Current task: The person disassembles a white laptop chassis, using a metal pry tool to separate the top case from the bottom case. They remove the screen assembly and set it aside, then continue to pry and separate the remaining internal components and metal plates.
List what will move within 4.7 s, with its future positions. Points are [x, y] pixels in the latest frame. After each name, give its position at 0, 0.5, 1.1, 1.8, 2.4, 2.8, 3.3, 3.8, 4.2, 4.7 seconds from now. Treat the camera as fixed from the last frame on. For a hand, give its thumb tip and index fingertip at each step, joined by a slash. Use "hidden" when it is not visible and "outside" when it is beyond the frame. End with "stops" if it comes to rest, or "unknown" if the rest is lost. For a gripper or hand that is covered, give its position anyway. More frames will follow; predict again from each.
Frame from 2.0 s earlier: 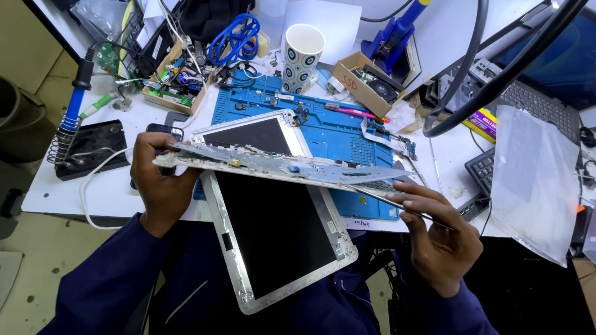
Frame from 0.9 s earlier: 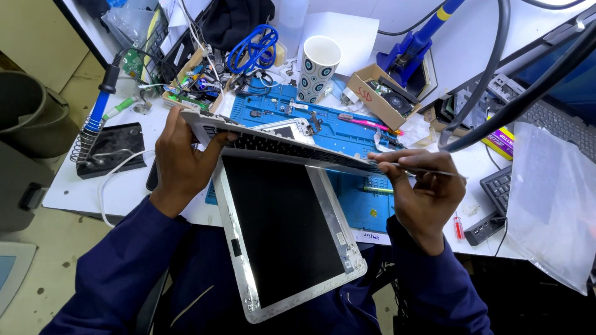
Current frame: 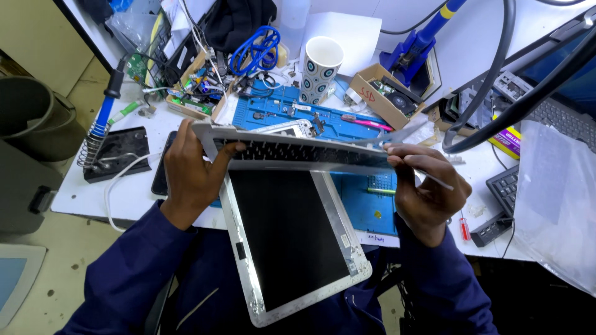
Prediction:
white laptop top case with keyboard: [303, 154] [306, 169] [310, 208] [303, 197] [295, 179] [307, 173] [300, 171] [304, 162] [305, 174] [302, 187]
perforated metal backing plate: [312, 140] [310, 162] [308, 183] [306, 177] [301, 163] [309, 160] [306, 159] [306, 153] [307, 160] [301, 168]
thin metal pry tool: [424, 173] [429, 161] [402, 221] [376, 217] [357, 221] [389, 193] [367, 205] [388, 183] [384, 186] [384, 186]
left hand: [244, 141]/[212, 136] [233, 166]/[216, 161] [220, 198]/[208, 194] [233, 211]/[214, 194] [240, 190]/[212, 167] [241, 184]/[219, 167] [235, 178]/[221, 164] [242, 180]/[225, 169] [246, 204]/[226, 186] [247, 226]/[228, 209]
right hand: [386, 150]/[397, 162] [401, 163]/[425, 157] [380, 224]/[398, 212] [340, 209]/[349, 199] [330, 204]/[333, 198] [346, 192]/[348, 178] [331, 191]/[335, 183] [345, 172]/[352, 168] [355, 187]/[356, 179] [348, 189]/[350, 180]

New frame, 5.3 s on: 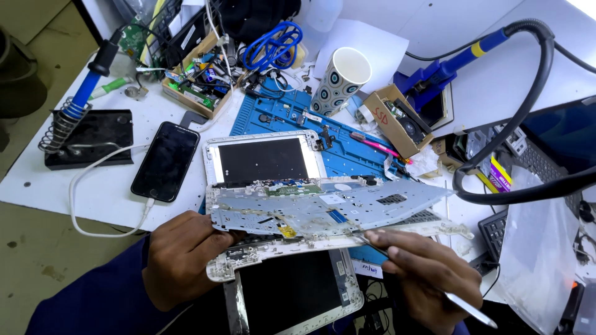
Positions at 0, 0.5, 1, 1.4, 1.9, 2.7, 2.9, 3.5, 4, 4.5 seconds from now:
perforated metal backing plate: [328, 207] [332, 209] [330, 206] [332, 203] [329, 194] [333, 200] [336, 203] [331, 201] [353, 106] [350, 142]
thin metal pry tool: [426, 281] [417, 286] [424, 283] [397, 292] [353, 259] [388, 270] [380, 274] [384, 289] [393, 284] [440, 315]
left hand: [252, 248]/[230, 241] [243, 238]/[226, 242] [251, 252]/[228, 237] [248, 247]/[230, 237] [250, 243]/[237, 216] [252, 246]/[234, 236] [251, 252]/[237, 235] [259, 249]/[239, 225] [259, 254]/[270, 236] [271, 287]/[276, 274]
right hand: [381, 269]/[386, 253] [385, 274]/[390, 263] [378, 265]/[386, 254] [357, 279]/[364, 264] [337, 289]/[349, 274] [339, 257]/[342, 239] [354, 267]/[351, 255] [352, 268]/[338, 254] [355, 263]/[353, 249] [455, 307]/[437, 273]

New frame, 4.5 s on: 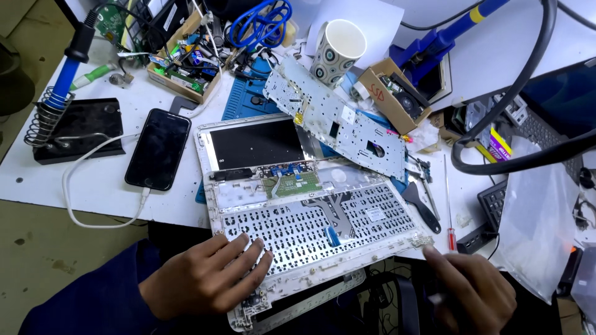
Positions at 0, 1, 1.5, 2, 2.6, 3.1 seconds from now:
white laptop top case with keyboard: [312, 223] [305, 199] [304, 199] [311, 209] [314, 202] [320, 202]
thin metal pry tool: [434, 293] [409, 241] [404, 233] [411, 249] [410, 268] [419, 271]
left hand: [262, 273]/[267, 259] [217, 244]/[228, 193] [231, 229]/[226, 187] [231, 224]/[232, 199] [244, 259]/[249, 205] [319, 282]/[344, 238]
right hand: [449, 284]/[430, 252] [400, 240]/[399, 231] [393, 229]/[392, 217] [394, 250]/[395, 228] [396, 268]/[395, 266] [411, 273]/[409, 243]

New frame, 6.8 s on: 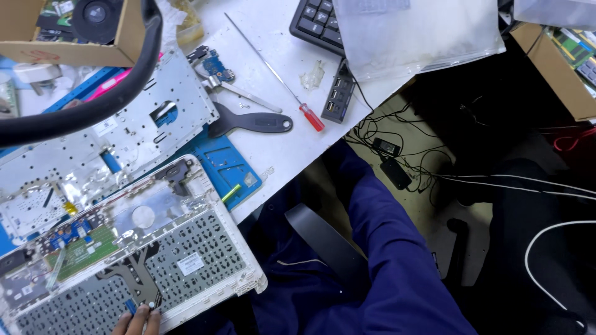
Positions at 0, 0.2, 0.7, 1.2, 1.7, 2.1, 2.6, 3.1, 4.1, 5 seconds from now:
white laptop top case with keyboard: [126, 265] [133, 259] [107, 282] [79, 287] [79, 287] [79, 287] [95, 292] [89, 295] [127, 284] [356, 95]
thin metal pry tool: hidden hidden hidden [273, 260] [273, 239] [273, 220] [273, 192] [354, 156] hidden hidden
green-handled tweezers: [231, 193] [231, 193] [231, 193] [231, 193] [231, 193] [231, 193] [265, 149] [297, 107] [272, 76] [272, 76]
left hand: [170, 328]/[155, 311] [173, 326]/[169, 298] [154, 327]/[157, 306] [203, 327]/[222, 307] outside/[180, 327] outside/[232, 333] [156, 315]/[156, 302] [156, 319]/[156, 312] [182, 320]/[175, 313] outside
right hand: [338, 156]/[334, 153] [339, 157]/[335, 153] [361, 173]/[356, 161] [259, 278]/[238, 276] [254, 313]/[222, 310] [260, 317]/[258, 318] [238, 194]/[224, 181] [305, 122]/[301, 113] [227, 225]/[235, 198] [514, 104]/[544, 61]

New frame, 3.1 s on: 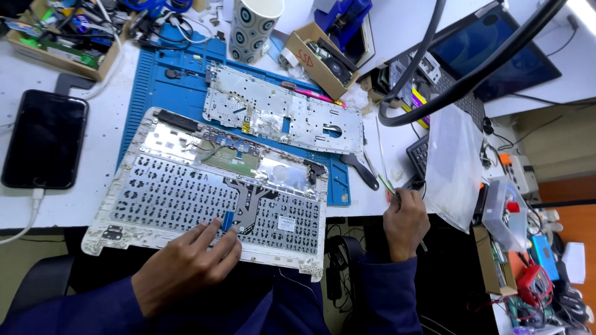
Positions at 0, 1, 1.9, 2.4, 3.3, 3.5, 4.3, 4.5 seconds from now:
white laptop top case with keyboard: [216, 194] [231, 207] [433, 202] [449, 155] [444, 158] stops
perforated metal backing plate: [284, 114] [284, 114] [284, 114] [284, 114] [287, 114] [287, 115] [257, 159] [245, 164]
thin metal pry tool: [414, 233] hidden hidden [426, 217] [377, 178] [362, 167] hidden hidden
green-handled tweezers: [388, 186] [368, 159] stops
left hand: [223, 251]/[235, 244] [229, 269]/[236, 258] [244, 297]/[269, 277] [244, 286]/[270, 263] [211, 124]/[220, 87] [197, 119]/[222, 109] [168, 109]/[176, 98] [166, 128]/[167, 114]
right hand: [396, 197]/[396, 191] [336, 219]/[344, 207] [519, 247]/[526, 241] [456, 204]/[459, 199] [374, 197]/[375, 196] [364, 164]/[365, 144] [341, 146]/[340, 135] [324, 155]/[324, 142]

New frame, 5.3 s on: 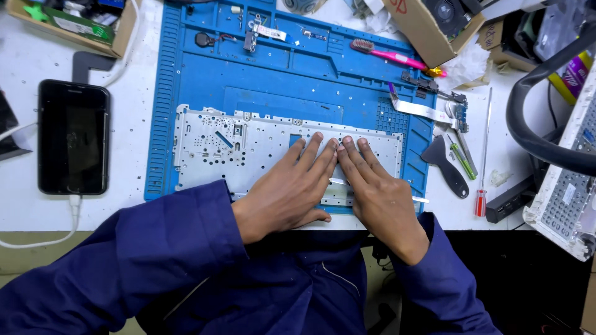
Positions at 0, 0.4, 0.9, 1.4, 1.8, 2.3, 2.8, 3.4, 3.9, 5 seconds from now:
perforated metal backing plate: [287, 158] [285, 150] [280, 143] [282, 144] [280, 144] [278, 142] [274, 138] stops
thin metal pry tool: [377, 190] [403, 188] [450, 184] [385, 133] [402, 153] [388, 142] [406, 177] [435, 192] [462, 198] [432, 157]
left hand: [332, 220]/[333, 158] [321, 232]/[347, 157] [312, 225]/[351, 158] [311, 222]/[352, 153] [315, 214]/[351, 154] [312, 218]/[353, 154] [323, 184]/[351, 149] [326, 194]/[355, 147] [313, 212]/[351, 146] [317, 201]/[351, 146]
right hand: [363, 181]/[337, 150] [390, 170]/[364, 142] [475, 190]/[457, 183] [389, 133]/[391, 130] [412, 149]/[414, 151] [393, 138]/[395, 137] [405, 173]/[400, 171] [425, 184]/[417, 179] [451, 189]/[438, 183] [442, 147]/[429, 151]

